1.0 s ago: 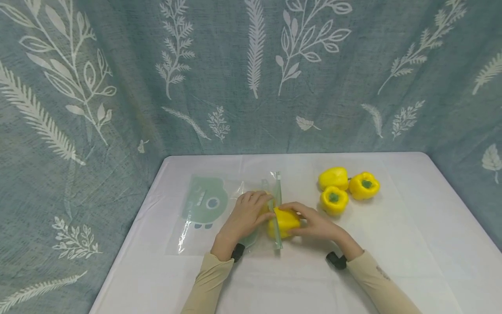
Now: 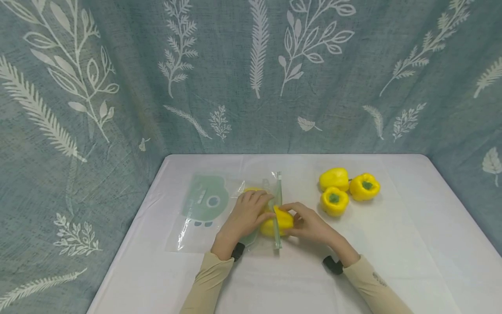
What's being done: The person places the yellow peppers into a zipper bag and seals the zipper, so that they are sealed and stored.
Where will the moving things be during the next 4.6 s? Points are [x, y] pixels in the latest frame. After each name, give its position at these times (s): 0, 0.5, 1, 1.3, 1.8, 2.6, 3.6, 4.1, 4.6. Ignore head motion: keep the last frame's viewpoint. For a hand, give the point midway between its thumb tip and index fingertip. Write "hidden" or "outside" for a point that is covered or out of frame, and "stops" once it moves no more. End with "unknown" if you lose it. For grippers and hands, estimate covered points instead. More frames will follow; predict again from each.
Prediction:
yellow bell pepper: [276, 223] [271, 224] [265, 226] [260, 227] [256, 230] stops
right hand: [271, 219] [272, 218] [268, 219] [266, 221] [264, 221] [283, 209] [317, 193] [330, 190] [344, 184]

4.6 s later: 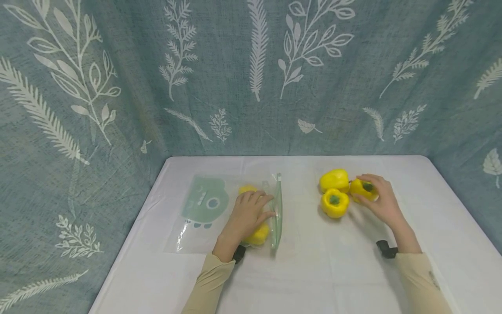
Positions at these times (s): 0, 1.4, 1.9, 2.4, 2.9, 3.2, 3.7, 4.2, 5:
yellow bell pepper: [365, 189] [366, 191] [371, 189] [370, 181] [355, 179] [344, 182] [329, 185] [315, 192] [294, 199]
right hand: [344, 186] [349, 186] [354, 185] [355, 181] [342, 181] [332, 183] [318, 186] [304, 192] [284, 199]

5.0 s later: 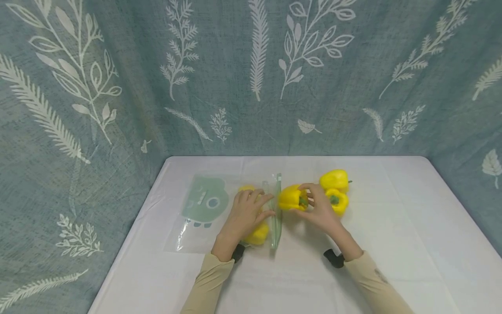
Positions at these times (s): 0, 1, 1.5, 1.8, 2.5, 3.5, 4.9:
yellow bell pepper: [293, 199] [280, 202] [277, 203] [275, 202] [270, 202] [260, 204] hidden
right hand: [284, 198] [271, 199] [272, 200] [270, 200] [269, 201] [264, 207] [304, 194]

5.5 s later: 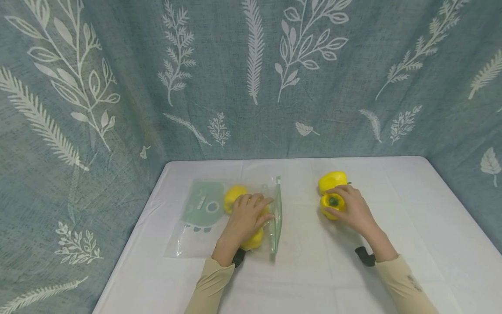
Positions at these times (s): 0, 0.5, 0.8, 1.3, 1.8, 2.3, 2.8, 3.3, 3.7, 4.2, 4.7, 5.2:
yellow bell pepper: [333, 205] [334, 206] [334, 205] [332, 205] [322, 205] [314, 208] [302, 210] [292, 212] [286, 215] [283, 219] [279, 222] [273, 226]
right hand: [314, 200] [316, 202] [316, 202] [316, 200] [309, 198] [300, 200] [291, 203] [280, 206] [274, 208] [273, 210] [272, 213] [272, 218]

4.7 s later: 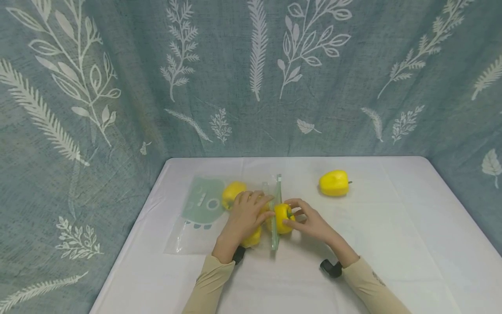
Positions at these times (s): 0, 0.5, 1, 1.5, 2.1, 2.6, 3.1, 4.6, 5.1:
yellow bell pepper: [281, 219] [274, 224] [272, 226] [267, 229] [263, 232] [258, 234] stops
right hand: [274, 210] [273, 215] [272, 217] [269, 221] [267, 223] [263, 224] [268, 219] [310, 185] [323, 179]

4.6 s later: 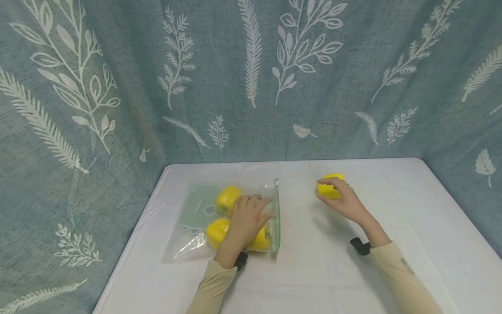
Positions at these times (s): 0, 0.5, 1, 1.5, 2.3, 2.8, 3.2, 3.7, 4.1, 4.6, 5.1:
yellow bell pepper: [330, 186] [330, 186] [330, 187] [331, 186] [325, 186] [315, 187] [307, 189] [298, 194] [295, 197] [292, 199] [292, 200]
right hand: [307, 189] [319, 182] [324, 182] [323, 182] [318, 182] [308, 184] [301, 186] [293, 191] [290, 194] stops

